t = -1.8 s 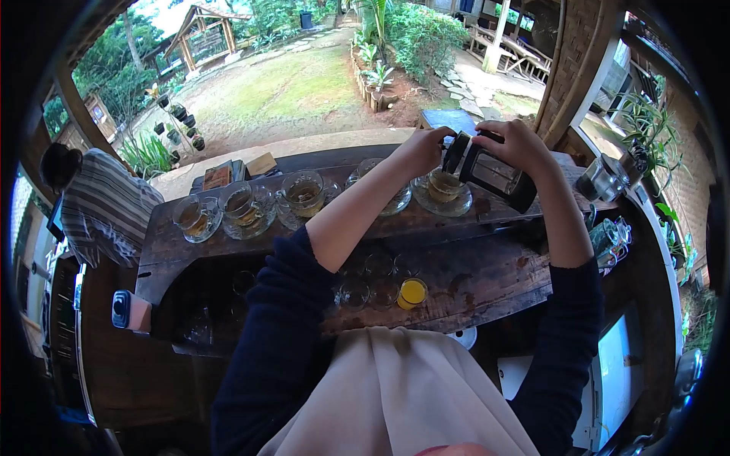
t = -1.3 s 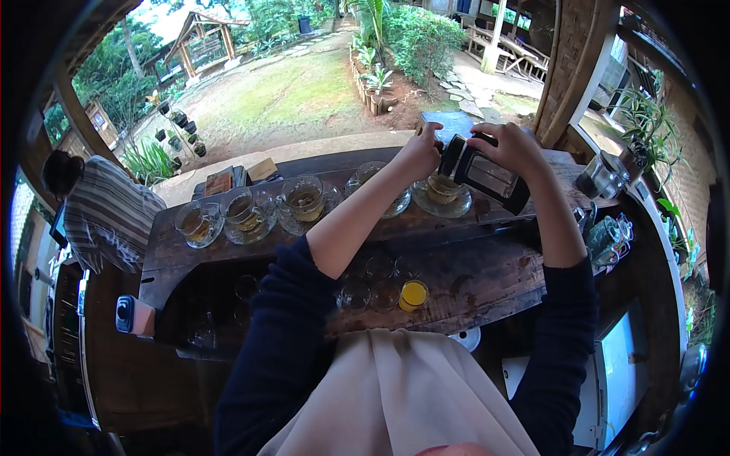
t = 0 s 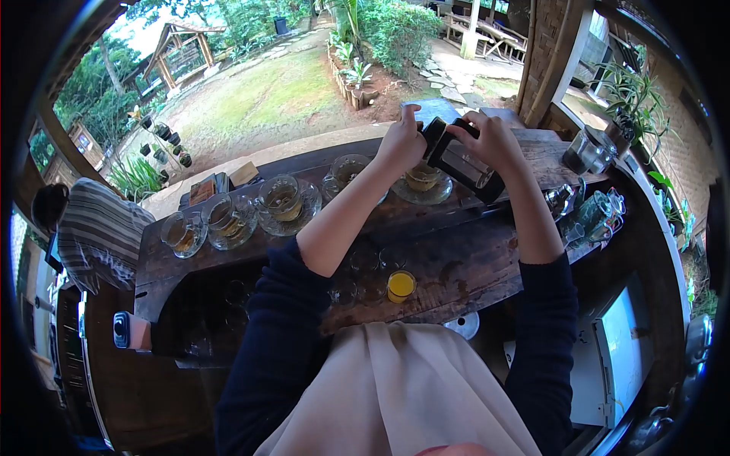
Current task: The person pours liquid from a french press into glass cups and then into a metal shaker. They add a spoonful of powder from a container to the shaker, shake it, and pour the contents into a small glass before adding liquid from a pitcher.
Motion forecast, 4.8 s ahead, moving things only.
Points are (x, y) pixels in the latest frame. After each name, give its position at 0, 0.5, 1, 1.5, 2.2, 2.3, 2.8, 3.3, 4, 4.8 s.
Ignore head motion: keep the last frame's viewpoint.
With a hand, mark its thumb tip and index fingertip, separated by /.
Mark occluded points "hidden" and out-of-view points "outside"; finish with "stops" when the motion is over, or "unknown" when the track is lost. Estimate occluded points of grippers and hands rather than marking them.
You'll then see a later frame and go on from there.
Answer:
black-framed glass french press: (464, 162) (486, 187) (514, 248) (560, 257) (560, 254) (560, 255) (560, 258) (570, 256) (586, 245) (577, 245)
left hand: (415, 135)/(416, 108) (455, 137)/(457, 115) (521, 219)/(526, 204) (560, 253)/(567, 241) (555, 247)/(565, 237) (557, 246)/(565, 238) (558, 246)/(563, 243) (556, 245)/(562, 244) (567, 243)/(573, 242) (569, 210)/(557, 181)
right hand: (448, 131)/(463, 123) (498, 166)/(507, 172) (524, 237)/(526, 255) (555, 265)/(549, 277) (555, 268)/(544, 276) (556, 268)/(545, 277) (555, 270)/(545, 278) (547, 272)/(543, 281) (558, 272)/(556, 275) (567, 267)/(562, 276)

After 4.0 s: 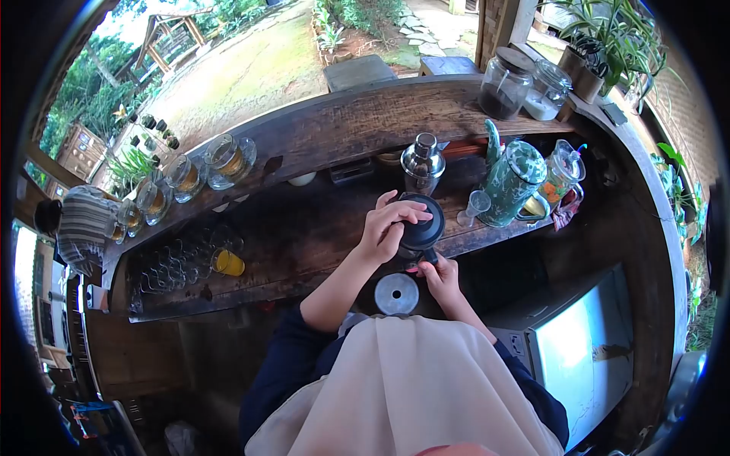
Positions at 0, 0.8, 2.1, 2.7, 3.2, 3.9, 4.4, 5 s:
black-framed glass french press: (417, 231) (427, 232) (451, 197) (460, 175) stops
steel shaker cup: (421, 181) (423, 177) (381, 200) (356, 216) (351, 222) (358, 226) stops
domed steel shaker lid: (424, 155) (426, 153) (379, 180) (351, 199) (345, 205) (354, 205) stops
left hand: (397, 225)/(409, 223) (434, 172)/(414, 130) (385, 211)/(373, 162) (360, 231)/(344, 178) (356, 236)/(336, 183) (370, 241)/(339, 205) stops
right hand: (417, 263)/(420, 265) (435, 257)/(427, 268) (443, 217)/(440, 223) (451, 193)/(449, 199) (454, 192)/(448, 202) (421, 234)/(434, 217) (331, 197)/(337, 176) (331, 198)/(338, 191)

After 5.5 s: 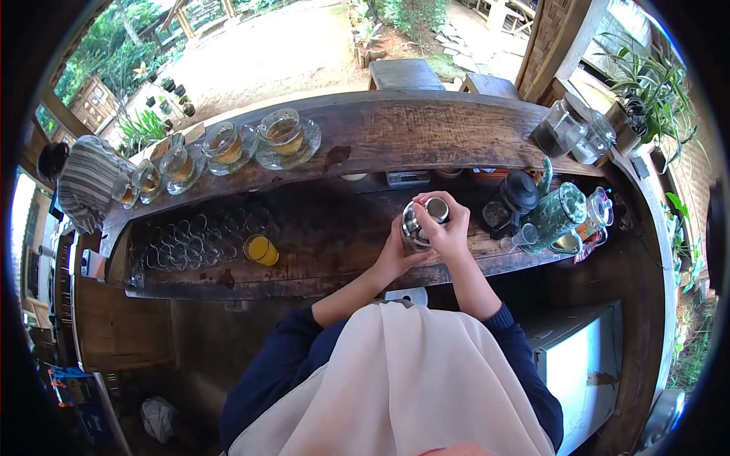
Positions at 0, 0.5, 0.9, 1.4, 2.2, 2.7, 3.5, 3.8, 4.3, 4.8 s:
steel shaker cup: (415, 234) (417, 236) (418, 237) (420, 238) (414, 259) (403, 256) (315, 285) (303, 293) (302, 287) (301, 281)
domed steel shaker lid: (429, 214) (428, 214) (429, 215) (432, 216) (429, 246) (419, 255) (366, 254) (363, 268) stops
left hand: (433, 256)/(409, 211) (433, 255)/(409, 210) (434, 257)/(411, 211) (437, 260)/(412, 215) (438, 273)/(406, 231) (422, 278)/(391, 231) (332, 308)/(293, 270) (321, 310)/(282, 280) (321, 306)/(279, 277) (317, 304)/(282, 267)
right hand: (417, 208)/(422, 202) (417, 203)/(420, 202) (420, 203)/(421, 204) (423, 206)/(426, 208) (420, 249)/(424, 242) (405, 244)/(407, 239) (362, 235)/(367, 236) (361, 250)/(365, 250) (357, 255)/(363, 246) (310, 307)/(356, 239)

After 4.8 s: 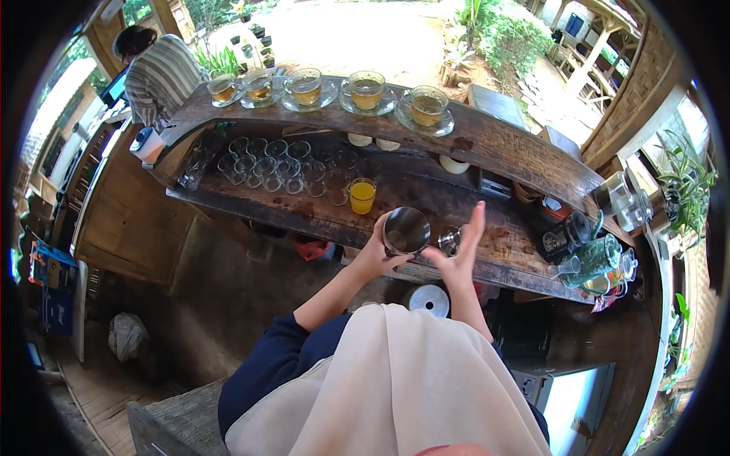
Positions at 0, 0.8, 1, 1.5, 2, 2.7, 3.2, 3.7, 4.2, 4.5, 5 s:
steel shaker cup: (406, 231) (336, 227) (319, 223) (297, 218) (296, 219) (300, 214) (302, 210) stops
left hand: (410, 258)/(394, 212) (343, 253)/(323, 210) (326, 248)/(311, 205) (307, 243)/(293, 200) (306, 244)/(292, 200) (308, 239)/(296, 198) (312, 240)/(296, 197) (306, 244)/(297, 202) (302, 243)/(301, 203) (304, 241)/(301, 202) (313, 239)/(299, 201)
right hand: (422, 251)/(481, 207) (317, 245)/(352, 201) (303, 240)/(334, 200) (282, 236)/(299, 197) (279, 241)/(295, 202) (285, 234)/(301, 198) (287, 234)/(302, 202) (289, 235)/(307, 212) stops

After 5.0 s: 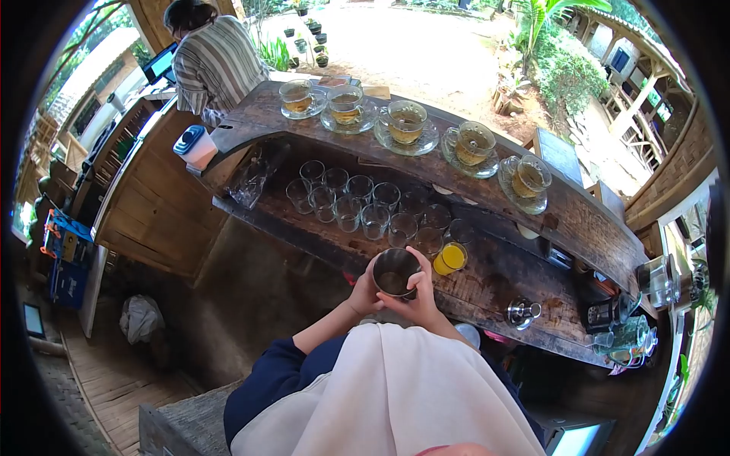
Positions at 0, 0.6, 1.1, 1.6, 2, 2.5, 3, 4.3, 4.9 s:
steel shaker cup: (396, 272) (380, 262) (345, 250) (311, 242) (282, 240) (275, 230) (267, 216) (234, 187) (230, 187)
left hand: (395, 299)/(385, 256) (382, 289)/(377, 246) (355, 279)/(353, 236) (325, 269)/(323, 227) (301, 267)/(299, 223) (295, 263)/(297, 217) (283, 248)/(284, 207) (235, 214)/(244, 197) (244, 186)/(238, 184)
right hand: (381, 295)/(409, 280) (368, 282)/(395, 271) (340, 271)/(364, 260) (306, 267)/(340, 230) (282, 264)/(321, 222) (277, 264)/(315, 216) (270, 244)/(304, 206) (240, 218)/(268, 185) (241, 224)/(270, 190)

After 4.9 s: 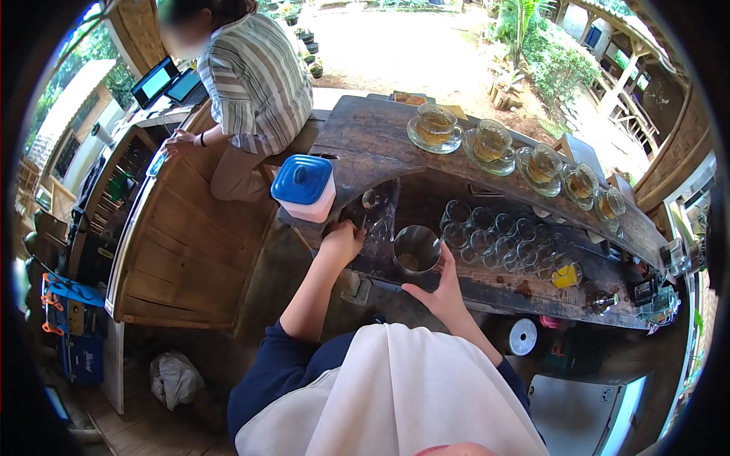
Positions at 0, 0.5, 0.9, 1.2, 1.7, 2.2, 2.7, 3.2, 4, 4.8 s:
metal spoon: (365, 214) (360, 241) (381, 235) (383, 208) (372, 191) (372, 210) (418, 241) (410, 252) (395, 288) (386, 268)
clear plastic container of orange powder: (310, 199) (310, 199) (310, 199) (310, 199) (314, 203) (350, 249) (380, 273) (376, 278) (369, 265) (372, 273)
blue plastic lid: (301, 179) (301, 179) (301, 179) (301, 179) (305, 184) (337, 233) (310, 246) (316, 250) (325, 258) (333, 255)
left hand: (363, 233)/(349, 230) (356, 258)/(351, 266) (373, 275)/(368, 277) (330, 201)/(314, 181) (320, 203)/(293, 163) (353, 262)/(330, 210) (288, 248)/(315, 224) (325, 260)/(373, 256) (321, 261)/(364, 247) (335, 271)/(364, 250)
right hand: (406, 288)/(442, 244) (451, 260)/(459, 246) (377, 264)/(363, 246) (388, 223)/(371, 206) (348, 232)/(360, 194) (344, 278)/(361, 205) (374, 323)/(403, 238) (370, 328)/(398, 247) (410, 291)/(402, 283) (398, 274)/(398, 267)

